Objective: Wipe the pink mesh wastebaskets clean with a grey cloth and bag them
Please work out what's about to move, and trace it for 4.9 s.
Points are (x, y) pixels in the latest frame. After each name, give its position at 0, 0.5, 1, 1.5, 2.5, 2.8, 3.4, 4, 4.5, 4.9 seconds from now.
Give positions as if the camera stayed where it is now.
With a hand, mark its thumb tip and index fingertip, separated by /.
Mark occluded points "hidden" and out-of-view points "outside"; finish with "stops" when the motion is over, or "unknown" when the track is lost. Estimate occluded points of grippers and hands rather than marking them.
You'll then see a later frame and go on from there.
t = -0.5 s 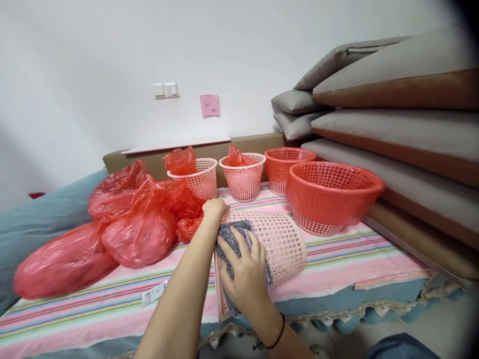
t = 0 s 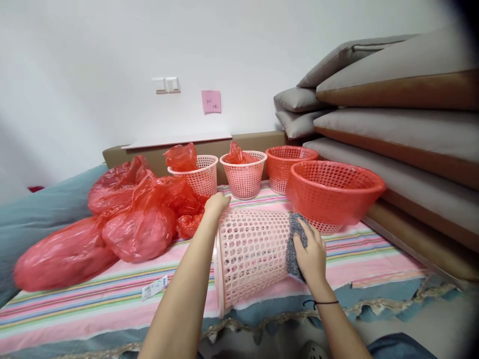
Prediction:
pink mesh wastebasket: (256, 254) (259, 251) (253, 249) (258, 243) (252, 246) (261, 260) (263, 325) outside (238, 290) (246, 255)
grey cloth: (296, 245) (252, 251) (284, 242) (238, 247) (292, 257) (326, 297) outside outside (328, 343) (308, 319)
left hand: (231, 199)/(227, 198) (230, 192)/(234, 192) (230, 201)/(234, 202) (224, 190)/(231, 200) (220, 202)/(218, 190) (230, 222)/(223, 212) (196, 340)/(174, 281) outside (192, 327)/(172, 297) (198, 274)/(196, 256)
right hand: (297, 234)/(298, 221) (244, 242)/(237, 225) (280, 231)/(278, 217) (225, 249)/(219, 228) (293, 246)/(290, 229) (329, 273)/(322, 253) (429, 350)/(401, 295) outside/(363, 311) (325, 314)/(317, 283) (307, 299)/(301, 276)

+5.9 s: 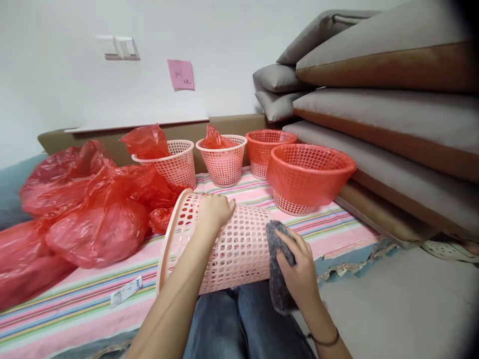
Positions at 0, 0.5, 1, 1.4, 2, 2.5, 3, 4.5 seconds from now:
pink mesh wastebasket: (221, 246) (217, 270) (209, 283) (208, 269) (213, 263) (209, 254) (206, 251) (205, 251)
grey cloth: (281, 266) (283, 257) (285, 258) (293, 289) (292, 285) (274, 251) (278, 273) (270, 254)
left hand: (232, 199)/(223, 206) (234, 232)/(219, 218) (245, 287)/(216, 256) (233, 273)/(218, 245) (235, 275)/(223, 248) (225, 266)/(218, 240) (223, 252)/(215, 227) (228, 276)/(216, 250)
right hand: (280, 248)/(275, 231) (284, 239)/(276, 222) (280, 234)/(270, 218) (286, 265)/(277, 246) (288, 265)/(280, 247) (272, 234)/(266, 221) (276, 251)/(271, 234) (269, 237)/(263, 222)

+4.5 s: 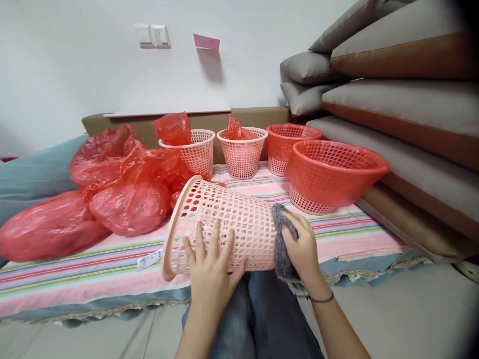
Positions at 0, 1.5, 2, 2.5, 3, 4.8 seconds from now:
pink mesh wastebasket: (223, 230) (222, 213) (223, 213) (222, 216) (219, 212) (218, 217)
grey cloth: (284, 242) (268, 264) (261, 262) (275, 253) (243, 250) hidden
left hand: (243, 256)/(233, 231) (234, 212)/(240, 206) (239, 211)/(246, 206) (234, 213)/(241, 206) (235, 211)/(242, 206) (207, 162)/(200, 172)
right hand: (285, 226)/(280, 212) (268, 250)/(261, 230) (262, 252)/(253, 233) (277, 244)/(273, 226) (239, 253)/(238, 233) unknown

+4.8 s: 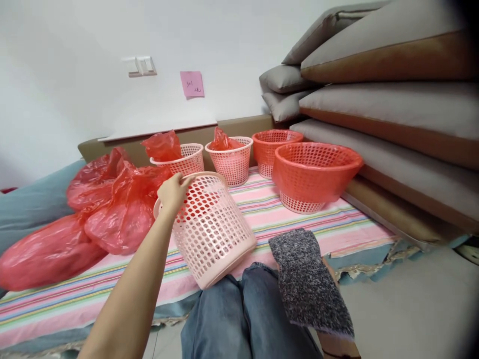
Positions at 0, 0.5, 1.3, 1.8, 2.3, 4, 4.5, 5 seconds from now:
pink mesh wastebasket: (208, 227) (228, 219) (225, 217) (221, 223) (217, 224) (187, 267) (202, 251) (213, 239)
grey cloth: hidden hidden (244, 248) (261, 246) (237, 252) (284, 227) stops
left hand: (193, 177)/(188, 186) (183, 200)/(185, 200) (250, 193)/(252, 192) (238, 198)/(242, 196) (232, 203)/(237, 198) (182, 299)/(180, 283) unknown

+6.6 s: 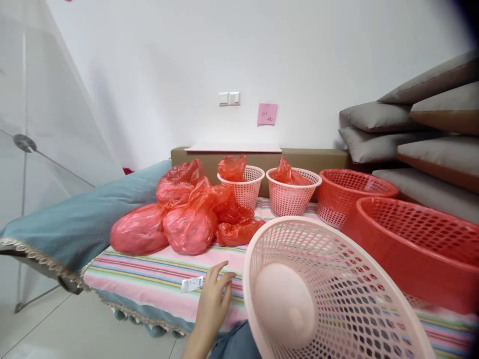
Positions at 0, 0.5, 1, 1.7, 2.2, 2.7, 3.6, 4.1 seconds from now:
pink mesh wastebasket: hidden hidden (299, 267) (331, 324) stops
empty red plastic bag: (239, 233) (212, 252) (165, 284) outside outside outside outside outside

